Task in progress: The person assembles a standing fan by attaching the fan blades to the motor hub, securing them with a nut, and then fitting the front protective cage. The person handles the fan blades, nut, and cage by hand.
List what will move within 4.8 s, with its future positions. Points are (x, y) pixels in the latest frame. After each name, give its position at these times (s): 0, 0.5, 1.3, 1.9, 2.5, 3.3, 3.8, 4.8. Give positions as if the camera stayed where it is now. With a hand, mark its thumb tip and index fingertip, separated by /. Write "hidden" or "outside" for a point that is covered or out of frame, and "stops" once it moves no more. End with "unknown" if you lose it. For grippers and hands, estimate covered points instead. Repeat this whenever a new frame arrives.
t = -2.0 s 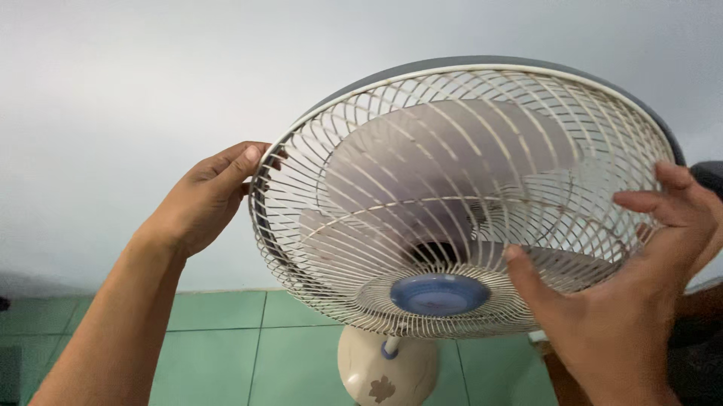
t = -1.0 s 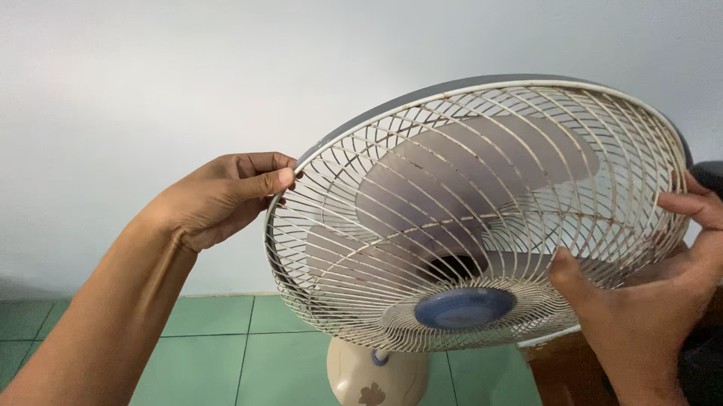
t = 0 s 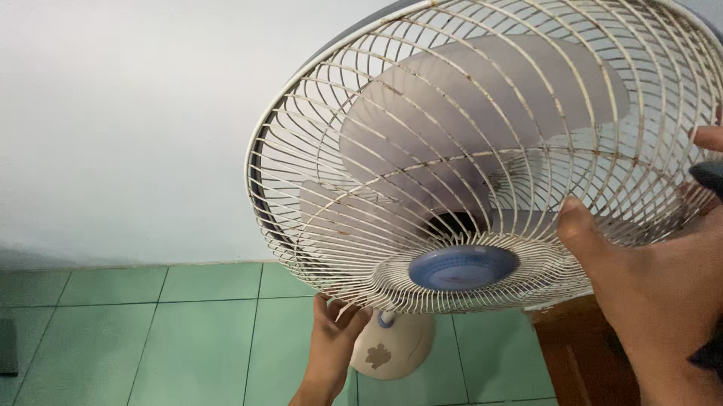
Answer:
white wire front fan cage with blue center cap: (480, 164) (487, 168) (485, 167) (486, 165) (491, 169) (509, 197) (524, 200) (486, 183)
left hand: (365, 311)/(341, 288) (368, 317)/(343, 295) (375, 316)/(349, 289) (374, 306)/(351, 288) (319, 301)/(314, 285) (326, 89)/(323, 79) (413, 249)/(378, 31) (314, 279)/(272, 208)
right hand: (576, 230)/(636, 203) (611, 224)/(638, 248) (595, 234)/(623, 250) (581, 220)/(615, 240) (568, 213)/(682, 171) (562, 223)/(694, 186) (555, 228)/(683, 177) (551, 217)/(685, 175)

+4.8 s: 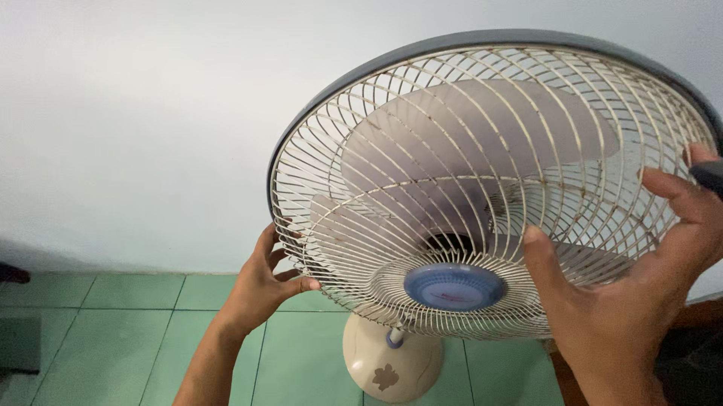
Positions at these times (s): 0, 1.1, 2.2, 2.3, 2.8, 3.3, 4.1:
white wire front fan cage with blue center cap: (480, 201) (468, 258) (453, 246) (461, 247) (473, 239) (481, 240) (493, 217)
left hand: (322, 287)/(286, 220) (342, 298)/(248, 163) (342, 301)/(243, 156) (361, 304)/(267, 117) (418, 265)/(458, 60) (438, 270)/(519, 55) (531, 263)/(696, 144)
right hand: (538, 233)/(651, 197) (375, 280)/(278, 162) (450, 251)/(464, 56) (454, 256)/(465, 61) (525, 264)/(595, 84) (557, 283)/(682, 118) (562, 315)/(637, 233)

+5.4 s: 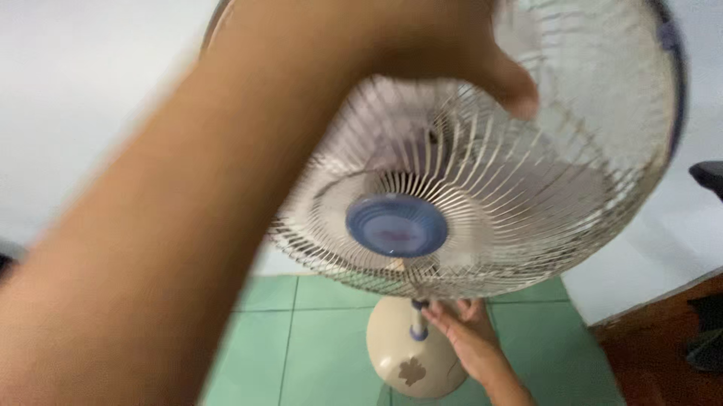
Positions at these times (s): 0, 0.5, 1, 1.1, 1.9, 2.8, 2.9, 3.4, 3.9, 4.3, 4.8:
white wire front fan cage with blue center cap: (441, 135) (439, 134) (452, 129) (434, 120) (445, 135) (418, 142) (418, 134) (432, 138) (427, 137) (423, 152) (420, 154)
left hand: (492, 127)/(457, 50) (381, 103)/(330, 34) unknown
right hand: (437, 299)/(463, 288) (415, 295)/(433, 272) (417, 285)/(438, 270) (420, 280)/(443, 267) (447, 294)/(490, 275) (635, 120)/(638, 72) (637, 108)/(650, 56) (626, 105)/(626, 72) (616, 94)/(605, 77) (605, 86)/(591, 100) (605, 93)/(593, 102)

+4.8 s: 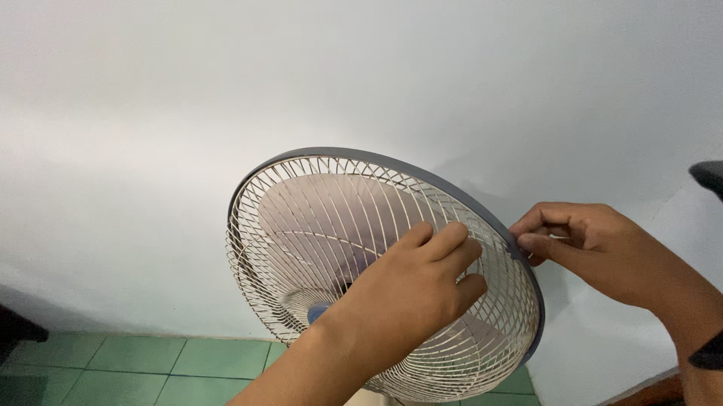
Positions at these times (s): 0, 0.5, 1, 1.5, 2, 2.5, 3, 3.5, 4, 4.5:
left hand: (445, 299)/(470, 288) (443, 296)/(465, 286) (433, 285)/(465, 270) (447, 290)/(461, 279) (450, 291)/(466, 280) (460, 290)/(463, 285) (453, 296)/(460, 287) (437, 291)/(457, 278) (438, 290)/(455, 278) (447, 282)/(453, 275)
right hand: (524, 243)/(518, 244) (518, 270)/(520, 250) (526, 283)/(524, 269) (524, 270)/(530, 265) (513, 267)/(530, 265) (514, 262)/(532, 265) (524, 259)/(520, 267) (522, 292)/(522, 264) (517, 299)/(527, 273) (523, 294)/(537, 274)

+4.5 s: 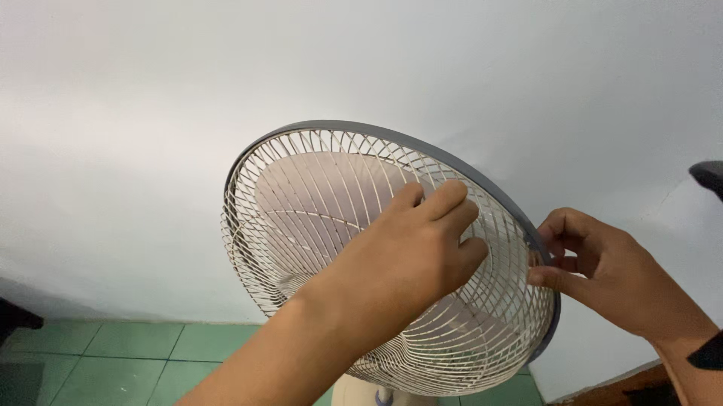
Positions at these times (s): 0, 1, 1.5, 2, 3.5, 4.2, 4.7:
white wire front fan cage with blue center cap: (382, 262) (382, 257) (382, 258) (378, 264) (384, 249) (407, 257) (414, 246)
left hand: (450, 268)/(457, 260) (457, 265)/(461, 264) (466, 269)/(467, 267) (423, 310)/(520, 181) (243, 180)/(249, 154) (247, 230)/(264, 224) (259, 261)/(272, 253)
right hand: (528, 277)/(542, 256) (539, 270)/(566, 247) (543, 269)/(564, 265) (513, 267)/(542, 232) (442, 285)/(497, 134) (398, 141)/(425, 137) (410, 140)/(420, 137)

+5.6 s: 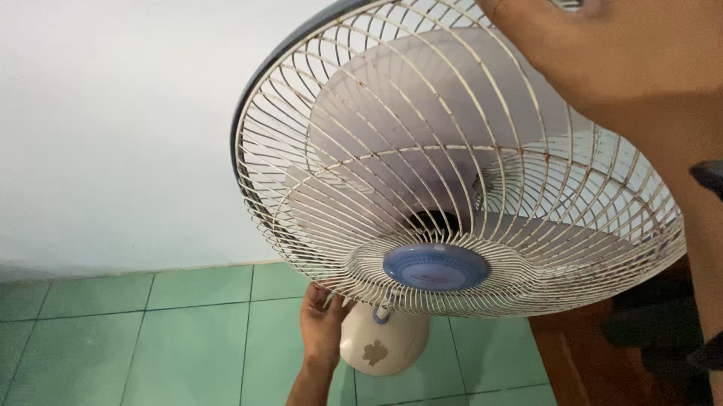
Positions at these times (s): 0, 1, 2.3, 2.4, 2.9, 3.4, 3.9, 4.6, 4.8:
white wire front fan cage with blue center cap: (458, 167) (456, 165) (435, 161) (433, 160) (418, 156) (414, 147) (417, 174) (450, 172) (448, 178)
left hand: (341, 293)/(336, 279) (319, 284)/(319, 276) (325, 287)/(324, 254) (326, 284)/(322, 257) (322, 291)/(321, 259) (315, 284)/(323, 263) (347, 274)/(233, 247) (462, 230)/(481, 11) (461, 231)/(478, 16)
right hand: (532, 11)/outside (564, 80)/(594, 44) (471, 300)/(480, 274) (467, 299)/(479, 275) (522, 304)/(539, 266) (514, 289)/(536, 261) (547, 289)/(611, 236) (558, 264)/(623, 210) (560, 263)/(616, 206)

